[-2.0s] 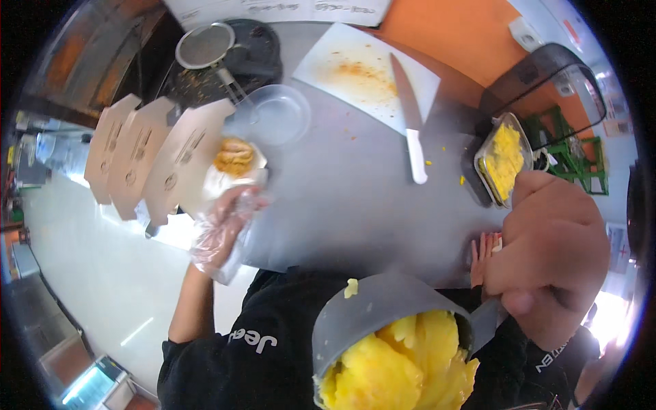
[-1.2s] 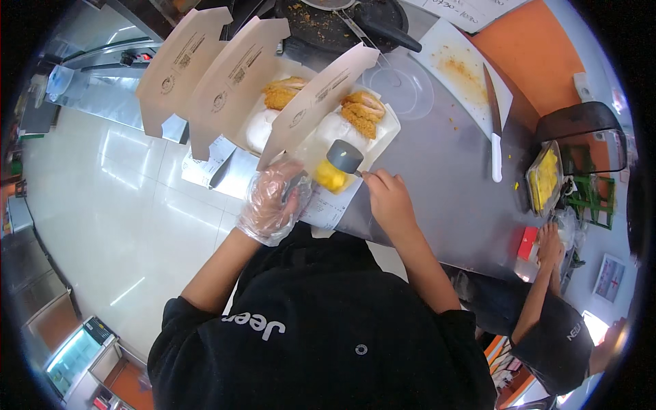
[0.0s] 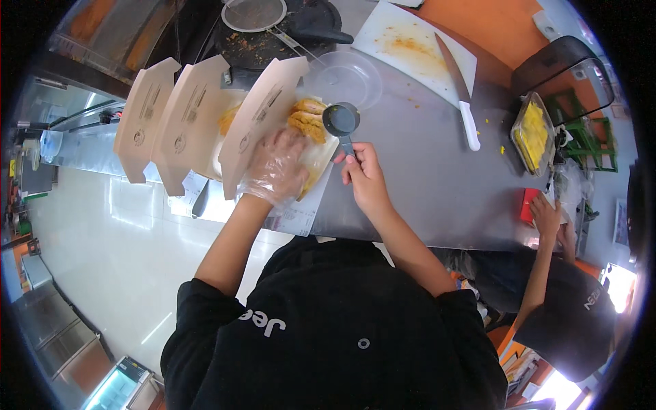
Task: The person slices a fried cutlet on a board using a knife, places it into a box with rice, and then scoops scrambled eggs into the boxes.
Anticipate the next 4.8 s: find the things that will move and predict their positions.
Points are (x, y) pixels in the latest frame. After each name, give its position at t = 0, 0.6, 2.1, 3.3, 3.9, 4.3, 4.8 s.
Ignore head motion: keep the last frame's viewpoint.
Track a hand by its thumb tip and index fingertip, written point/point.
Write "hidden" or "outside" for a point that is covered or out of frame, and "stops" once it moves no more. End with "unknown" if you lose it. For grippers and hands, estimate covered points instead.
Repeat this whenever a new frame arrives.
gray measuring scoop: (341, 120) (529, 151) (520, 136) (517, 137) stops
left hand: (301, 167)/(302, 142) (306, 161)/(313, 136) (506, 138)/(515, 128) (512, 138)/(520, 124) (510, 142)/(518, 125) (514, 140)/(523, 121) (510, 137)/(518, 127)
right hand: (347, 157)/(346, 150) (519, 174)/(525, 166) (523, 154)/(521, 154) (522, 144)/(516, 146) (522, 154)/(518, 149) (522, 148)/(515, 149) (522, 145)/(517, 144)

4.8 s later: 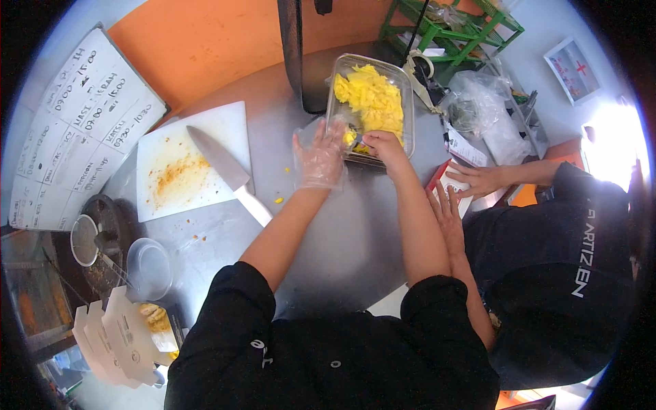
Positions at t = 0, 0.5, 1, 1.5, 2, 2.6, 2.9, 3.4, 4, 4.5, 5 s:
gray measuring scoop: (352, 137) (361, 132) (352, 133) (375, 143) (351, 128) (88, 310) (97, 347) (137, 352) (125, 354) (112, 269) (398, 143)
cardboard meal box with rice and cutlet: (144, 330) (144, 330) (144, 330) (144, 330) (144, 330) (158, 340) (146, 336) stops
cardboard meal box with rice and cutlet: (105, 342) (105, 342) (105, 342) (105, 342) (105, 342) (105, 342) (125, 357) (114, 353) stops
portion of scrambled eggs: (348, 135) (356, 127) (349, 132) (373, 139) (345, 125) (82, 311) (98, 348) (144, 360) (146, 362) (146, 362) hidden
left hand: (339, 147)/(341, 125) (344, 154)/(346, 130) (339, 149)/(341, 119) (301, 163)/(296, 127) (148, 336)/(138, 310) (152, 355)/(151, 352) (160, 361)/(159, 354) (151, 373)/(143, 368) (159, 378)/(149, 373) (184, 409)/(177, 403) (209, 380)/(200, 375)
right hand: (364, 137)/(360, 140) (375, 136)/(373, 143) (365, 135)/(363, 139) (395, 144)/(391, 148) (377, 131)/(374, 134) (93, 314)/(95, 307) (100, 349)/(105, 346) (148, 360)/(146, 356) (137, 363)/(134, 357) (134, 295)/(134, 284) (409, 156)/(411, 147)

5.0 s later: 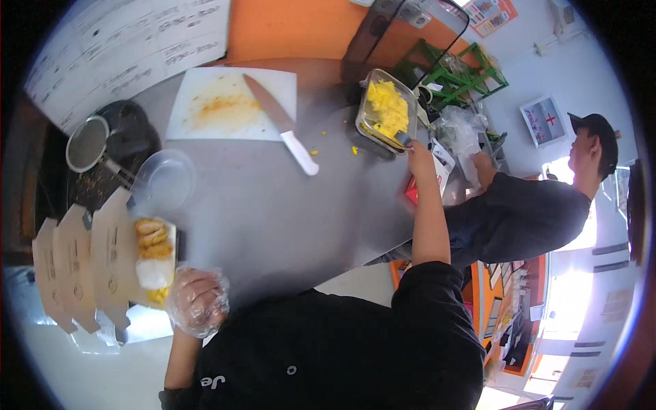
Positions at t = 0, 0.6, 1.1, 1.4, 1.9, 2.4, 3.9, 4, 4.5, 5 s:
gray measuring scoop: (403, 137) (392, 132) (385, 129) (381, 123) (378, 119) (377, 123) (373, 121) (392, 130) (378, 124) (369, 125)
left hand: (226, 304)/(217, 296) (364, 124)/(371, 113) (377, 114)/(373, 112) (375, 113)/(375, 110) (369, 114)/(367, 112) (369, 115)/(368, 107) (365, 131)/(366, 105) (365, 132)/(366, 106) unknown
right hand: (410, 147)/(411, 142) (398, 144)/(395, 138) (390, 147)/(388, 146) (389, 137)/(387, 134) (391, 137)/(385, 128) (384, 130)/(382, 131) (387, 134)/(385, 131) (396, 143)/(396, 140) (382, 133)/(382, 131) (383, 131)/(379, 134)

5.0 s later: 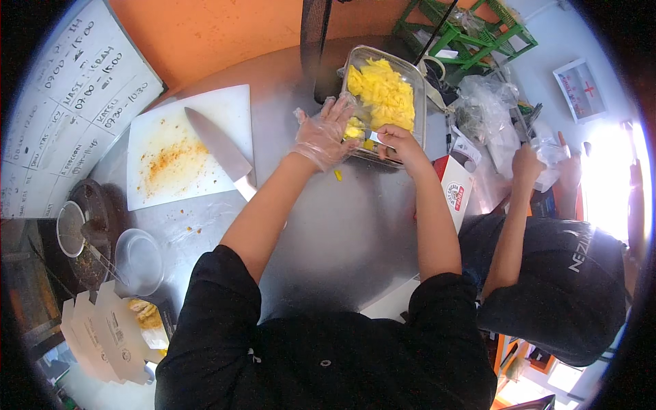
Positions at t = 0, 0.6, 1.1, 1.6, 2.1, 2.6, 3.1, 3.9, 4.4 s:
gray measuring scoop: (359, 132) (369, 131) (390, 147) (232, 236) (80, 374) (83, 361) (98, 377) (70, 386) (294, 260)
cardboard meal box with rice and cutlet: (92, 336) (92, 336) (92, 336) (92, 336) (92, 336) (121, 353) (106, 347) stops
portion of scrambled eggs: (354, 128) (360, 128) (387, 140) (318, 148) (77, 306) (82, 335) (119, 344) (120, 347) hidden
left hand: (357, 141)/(350, 105) (363, 144)/(353, 108) (361, 151)/(357, 111) (211, 274)/(188, 230) (105, 362)/(103, 358) (119, 353)/(120, 343) (126, 364)/(119, 361) (126, 399)/(124, 393) (106, 395)/(102, 386)
right hand: (379, 137)/(375, 141) (383, 132)/(378, 133) (410, 146)/(408, 152) (359, 164)/(349, 156) (87, 334)/(88, 325) (82, 347)/(84, 345) (116, 353)/(110, 350) (84, 340)/(77, 322) (377, 194)/(380, 179)

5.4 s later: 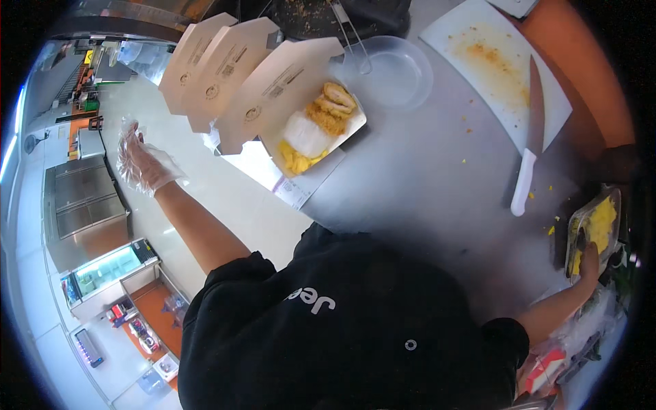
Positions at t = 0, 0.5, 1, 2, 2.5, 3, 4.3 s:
gray measuring scoop: (581, 240) (583, 218) (583, 218) hidden hidden hidden hidden
black mesh food cover: (620, 169) hidden hidden (592, 219) (575, 221) stops
left hand: (130, 131)/(134, 123) (126, 158)/(130, 150) (123, 172)/(121, 159) (104, 221)/(104, 211) (142, 163)/(150, 136) (160, 158)/(155, 141) (202, 50)/(196, 41)

